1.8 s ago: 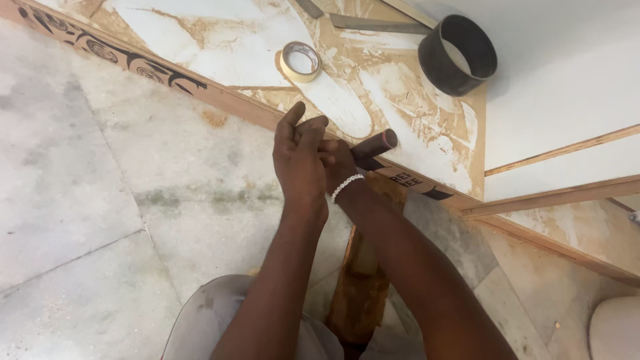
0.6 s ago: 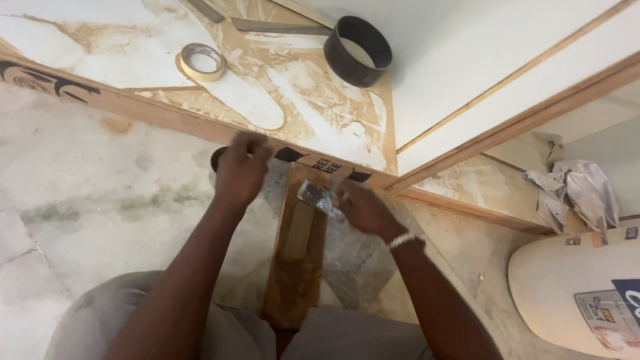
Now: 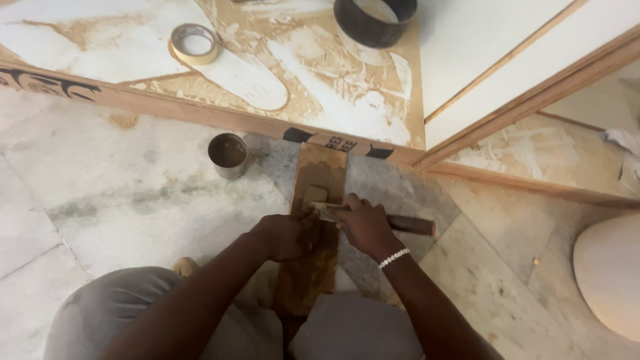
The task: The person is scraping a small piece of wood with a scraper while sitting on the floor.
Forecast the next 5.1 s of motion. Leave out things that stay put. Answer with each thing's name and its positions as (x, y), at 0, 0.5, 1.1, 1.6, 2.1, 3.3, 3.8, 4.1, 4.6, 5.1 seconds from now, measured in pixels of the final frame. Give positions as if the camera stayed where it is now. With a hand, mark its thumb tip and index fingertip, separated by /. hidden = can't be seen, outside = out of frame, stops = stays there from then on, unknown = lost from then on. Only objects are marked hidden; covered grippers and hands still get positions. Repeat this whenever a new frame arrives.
wide chisel with dark wooden handle: (372, 219) (375, 227) (378, 204) (377, 209) (377, 209) (386, 229) (379, 211) (373, 240) (375, 239) (381, 234)
left hand: (311, 247)/(314, 214) (312, 265)/(317, 220) (321, 234)/(321, 194) (327, 238)/(322, 203) (326, 247)/(324, 200) (325, 256)/(328, 217) (312, 244)/(313, 202) (285, 293)/(309, 244) (305, 276)/(317, 242) (313, 263)/(325, 229)
right hand: (338, 228)/(327, 212) (342, 233)/(326, 223) (342, 206)/(338, 194) (333, 207)/(328, 197) (334, 208)/(329, 196) (350, 226)/(334, 214) (336, 213)/(330, 199) (330, 251)/(313, 229) (330, 250)/(318, 230) (336, 233)/(330, 219)

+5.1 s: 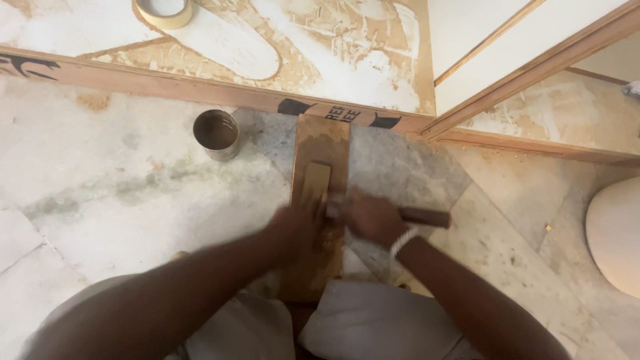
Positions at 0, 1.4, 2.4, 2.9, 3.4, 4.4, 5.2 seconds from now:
wide chisel with dark wooden handle: (388, 213) (381, 189) (387, 239) (366, 226) (374, 183) (362, 226) (357, 224)
left hand: (315, 248)/(326, 210) (315, 233)/(311, 177) (316, 274)/(325, 236) (312, 270)/(310, 221) (326, 237)/(320, 189) (319, 285)/(310, 224) (301, 283)/(305, 219)
right hand: (338, 215)/(331, 199) (333, 193)/(328, 174) (338, 235)/(330, 214) (321, 225)/(332, 206) (345, 196)/(327, 181) (338, 230)/(309, 217) (330, 229)/(308, 213)

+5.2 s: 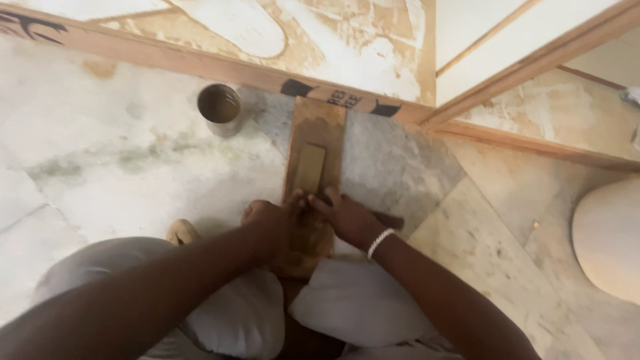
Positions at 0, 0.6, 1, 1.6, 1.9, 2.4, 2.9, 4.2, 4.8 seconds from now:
wide chisel with dark wooden handle: (356, 211) (362, 191) (361, 241) (377, 205) (376, 198) (376, 212) (373, 185) (381, 181) (389, 187)
left hand: (300, 263)/(307, 204) (318, 222)/(313, 165) (317, 269)/(313, 224) (322, 237)/(321, 191) (318, 231)/(319, 186) (310, 245)/(315, 198) (316, 211)/(316, 173) (319, 208)/(319, 160) (330, 220)/(328, 164)
right hand: (330, 215)/(310, 199) (339, 188)/(322, 166) (339, 235)/(325, 224) (325, 210)/(317, 186) (328, 201)/(319, 179) (326, 210)/(316, 192) (325, 183)/(323, 170) (335, 173)/(327, 157) (342, 180)/(338, 165)

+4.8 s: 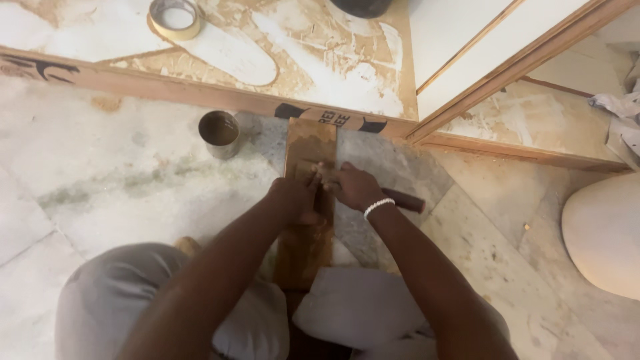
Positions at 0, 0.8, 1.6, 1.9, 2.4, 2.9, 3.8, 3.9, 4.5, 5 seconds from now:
wide chisel with dark wooden handle: (372, 192) (348, 222) (343, 219) (342, 220) (344, 218) (354, 217) (343, 221) stops
left hand: (320, 225)/(315, 175) (308, 167)/(317, 175) (323, 190)/(323, 168) (324, 187)/(322, 169) (320, 174)/(321, 174) (315, 173)/(315, 174) (329, 195)/(337, 170) (326, 193)/(333, 169) stops
right hand: (329, 188)/(325, 176) (340, 193)/(329, 206) (338, 194)/(325, 199) (337, 196)/(323, 201) (340, 194)/(328, 198) (351, 188)/(338, 195) (338, 195)/(324, 203) (339, 194)/(325, 202) (338, 195)/(324, 201) (342, 190)/(330, 202)

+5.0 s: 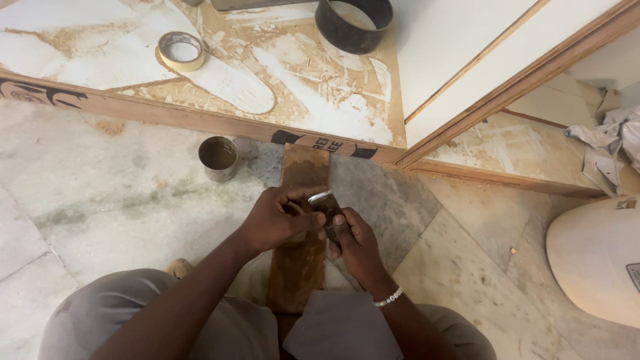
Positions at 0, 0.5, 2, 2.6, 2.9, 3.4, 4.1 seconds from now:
wide chisel with dark wooden handle: (341, 242) (342, 241) (351, 240) (328, 244) (319, 238) (323, 243) (324, 254)
left hand: (320, 221)/(326, 192) (323, 227)/(328, 197) (312, 204)/(312, 201) (320, 209)/(320, 206) (307, 190)/(310, 194) (311, 192)/(317, 187) (319, 197)/(328, 174)
right hand: (337, 214)/(325, 225) (340, 215)/(328, 226) (347, 209)/(335, 219) (328, 224)/(318, 220) (334, 220)/(310, 228) (335, 222)/(310, 229) (337, 227)/(311, 240)

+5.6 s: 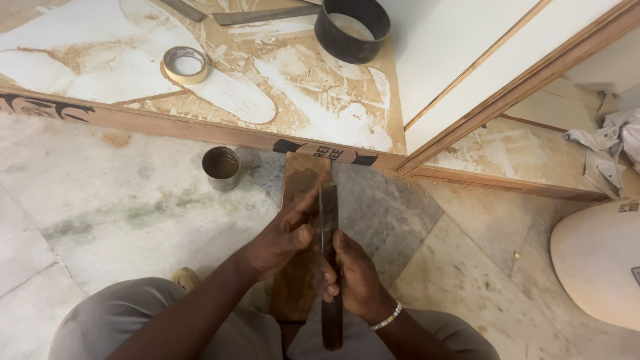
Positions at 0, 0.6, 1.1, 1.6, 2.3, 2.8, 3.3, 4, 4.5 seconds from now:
wide chisel with dark wooden handle: (330, 264) (332, 262) (335, 263) (336, 254) (232, 137) hidden hidden (358, 245) (334, 221)
left hand: (302, 230)/(324, 177) (316, 232)/(323, 178) (328, 249)/(332, 186) (302, 191)/(306, 183) (164, 111)/(167, 98) (213, 105)/(220, 107) (234, 120)/(238, 120) (261, 179)/(262, 179) (273, 187)/(266, 180)
right hand: (342, 230)/(318, 247) (345, 228)/(322, 241) (350, 229)/(326, 245) (340, 229)/(327, 236) (213, 149)/(217, 141) (98, 173)/(105, 163) (153, 178)/(163, 170) (333, 236)/(331, 228) (320, 220)/(319, 213)

